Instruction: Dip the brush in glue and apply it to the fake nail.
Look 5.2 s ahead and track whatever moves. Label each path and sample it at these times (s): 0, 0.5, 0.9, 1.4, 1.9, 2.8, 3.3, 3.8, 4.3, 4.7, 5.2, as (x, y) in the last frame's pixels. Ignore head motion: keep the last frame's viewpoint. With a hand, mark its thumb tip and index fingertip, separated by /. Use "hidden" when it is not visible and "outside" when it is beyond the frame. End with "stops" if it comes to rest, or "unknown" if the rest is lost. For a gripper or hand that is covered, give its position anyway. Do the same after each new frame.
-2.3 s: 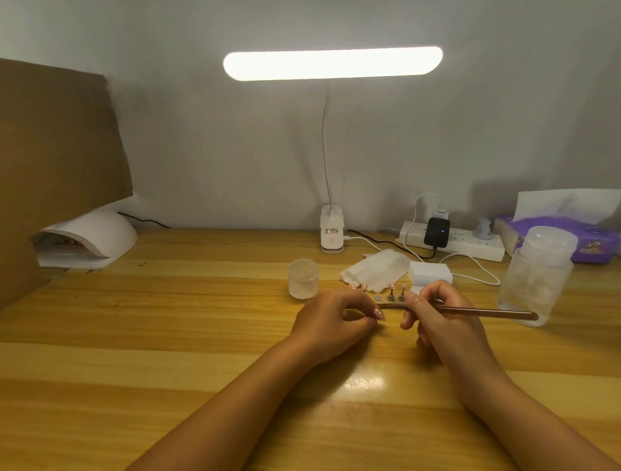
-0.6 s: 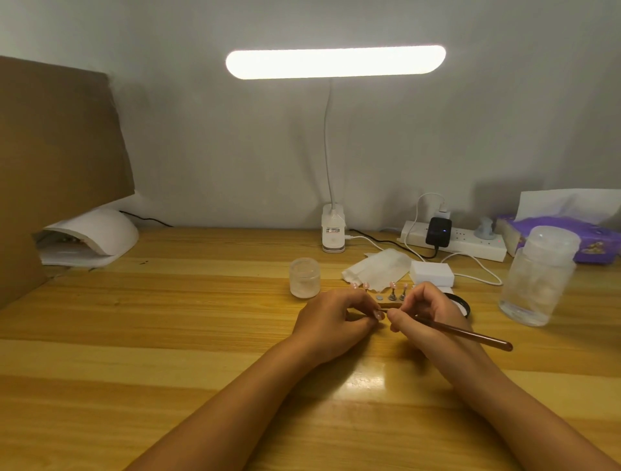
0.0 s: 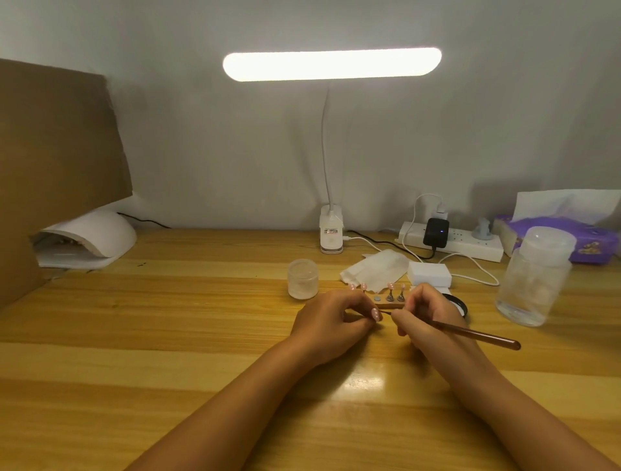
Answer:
rose-gold nail brush: (451, 328) (453, 327) (448, 328) (454, 328) (454, 328) (456, 320) (466, 320) (455, 321) (459, 325) (453, 328) (453, 322)
right hand: (389, 311)/(398, 312) (391, 314)/(398, 316) (384, 307)/(393, 307) (389, 309)/(398, 311) (391, 309)/(398, 309) (397, 302)/(403, 315) (405, 297)/(411, 309) (399, 306)/(407, 316) (395, 302)/(404, 311) (387, 315)/(399, 320) (392, 302)/(400, 314)

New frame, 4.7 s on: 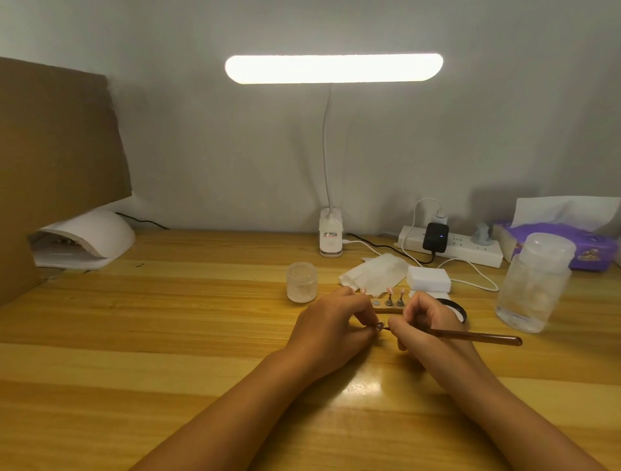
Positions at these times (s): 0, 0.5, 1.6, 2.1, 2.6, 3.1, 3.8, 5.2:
rose-gold nail brush: (452, 334) (452, 328) (457, 325) (464, 325) (455, 327) (450, 326) stops
right hand: (387, 320)/(398, 324) (391, 307)/(399, 319) (396, 304)/(403, 317) (403, 304)/(410, 314) (399, 303)/(406, 313) (389, 304)/(399, 318) stops

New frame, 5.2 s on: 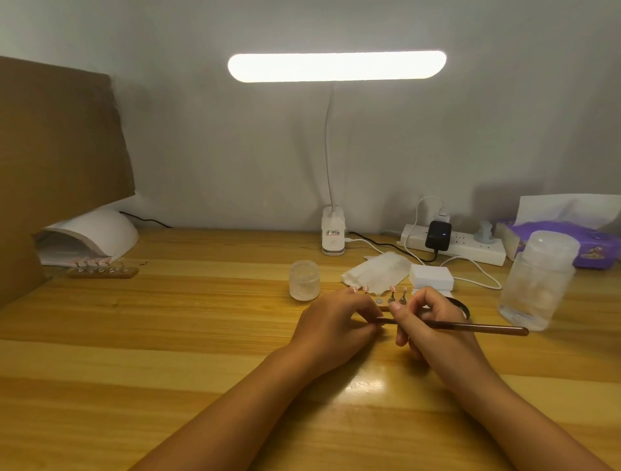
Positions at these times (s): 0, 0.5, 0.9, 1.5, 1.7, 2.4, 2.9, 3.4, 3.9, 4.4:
rose-gold nail brush: (453, 326) (465, 328) (442, 338) (415, 345) (415, 344) (424, 333) (420, 334) (414, 338) (419, 330) (423, 333)
wooden nail holder strip: (383, 307) (383, 307) (383, 307) (383, 307) (383, 307) (378, 306) (381, 311) (382, 317) stops
pink fake nail on metal peg: (376, 320) (380, 319) (376, 309) (381, 317) (381, 317) (398, 312) (385, 308) (391, 313) stops
pink fake nail on metal peg: (392, 293) (392, 293) (392, 293) (392, 293) (392, 293) (392, 293) (397, 305) (404, 314) stops
left hand: (381, 324)/(383, 317) (384, 323)/(382, 300) (381, 317)/(375, 292) (389, 330)/(381, 287) (388, 331)/(382, 285) (367, 305)/(349, 276) (365, 317)/(369, 295) (372, 322)/(379, 300) stops
right hand: (390, 300)/(399, 314) (408, 284)/(411, 297) (398, 299)/(389, 292) (374, 329)/(374, 297) (373, 328)/(375, 297) (391, 317)/(399, 286) (390, 318)/(398, 285) (387, 322)/(391, 288) (402, 323)/(401, 284) (407, 317)/(406, 288)

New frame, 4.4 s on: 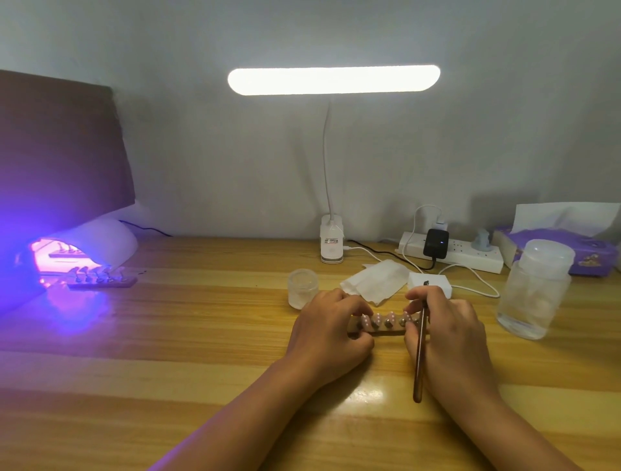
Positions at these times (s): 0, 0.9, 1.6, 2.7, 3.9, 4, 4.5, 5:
rose-gold nail brush: (421, 342) (414, 348) (412, 352) (459, 334) (457, 333) (455, 338) (455, 334) (460, 333)
pink fake nail on metal peg: (390, 320) (383, 314) hidden (372, 299) stops
pink fake nail on metal peg: (404, 320) (397, 319) (389, 335) (382, 327) stops
left hand: (372, 330)/(375, 308) (368, 324)/(362, 296) (397, 343)/(387, 330) (384, 332)/(383, 324) (380, 334)/(377, 331) (381, 334)/(376, 331) (381, 334)/(380, 327) (382, 335)/(383, 331)
right hand: (405, 326)/(404, 297) (403, 332)/(393, 302) (388, 325)/(389, 305) (399, 300)/(399, 305) (393, 308)/(403, 323) (390, 315)/(401, 326) (396, 310)/(409, 315) (400, 301)/(400, 301)

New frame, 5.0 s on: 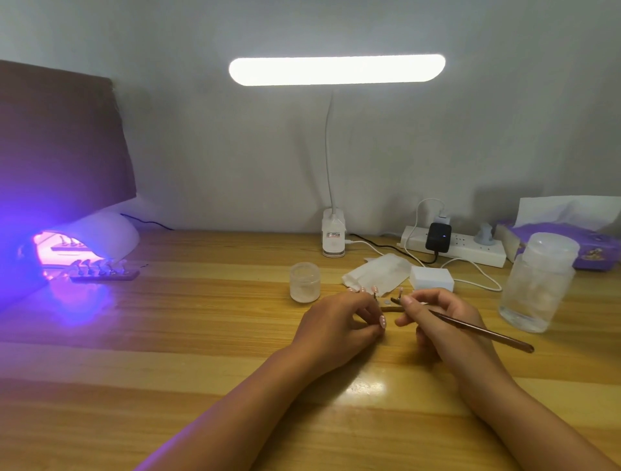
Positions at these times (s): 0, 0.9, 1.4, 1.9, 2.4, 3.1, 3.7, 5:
rose-gold nail brush: (463, 325) (459, 325) (458, 330) (465, 324) (468, 317) (458, 326) (457, 331) (454, 335)
right hand: (402, 294)/(403, 294) (399, 318)/(408, 319) (393, 311)/(403, 316) (400, 292)/(401, 303) (405, 297)/(414, 315) (394, 311)/(406, 316) (392, 310)/(403, 317) (388, 314)/(400, 317)

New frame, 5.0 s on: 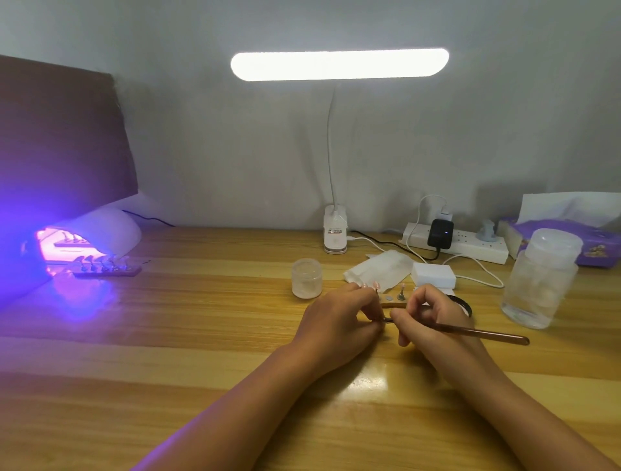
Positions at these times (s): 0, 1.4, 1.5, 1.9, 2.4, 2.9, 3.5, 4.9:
rose-gold nail brush: (456, 330) (454, 332) (453, 329) (454, 334) (458, 332) (461, 329) (460, 331) (439, 338)
left hand: (383, 322)/(380, 318) (383, 323)/(384, 318) (382, 322)/(384, 318) (383, 322)/(384, 317) (383, 323)/(386, 317) (385, 322)/(389, 316) (386, 321)/(387, 315) (388, 315)/(392, 292)
right hand: (390, 310)/(402, 313) (398, 314)/(406, 318) (401, 318)/(411, 320) (391, 311)/(401, 315) (392, 301)/(404, 310) (400, 308)/(408, 313) (396, 305)/(407, 312) (399, 296)/(391, 294)

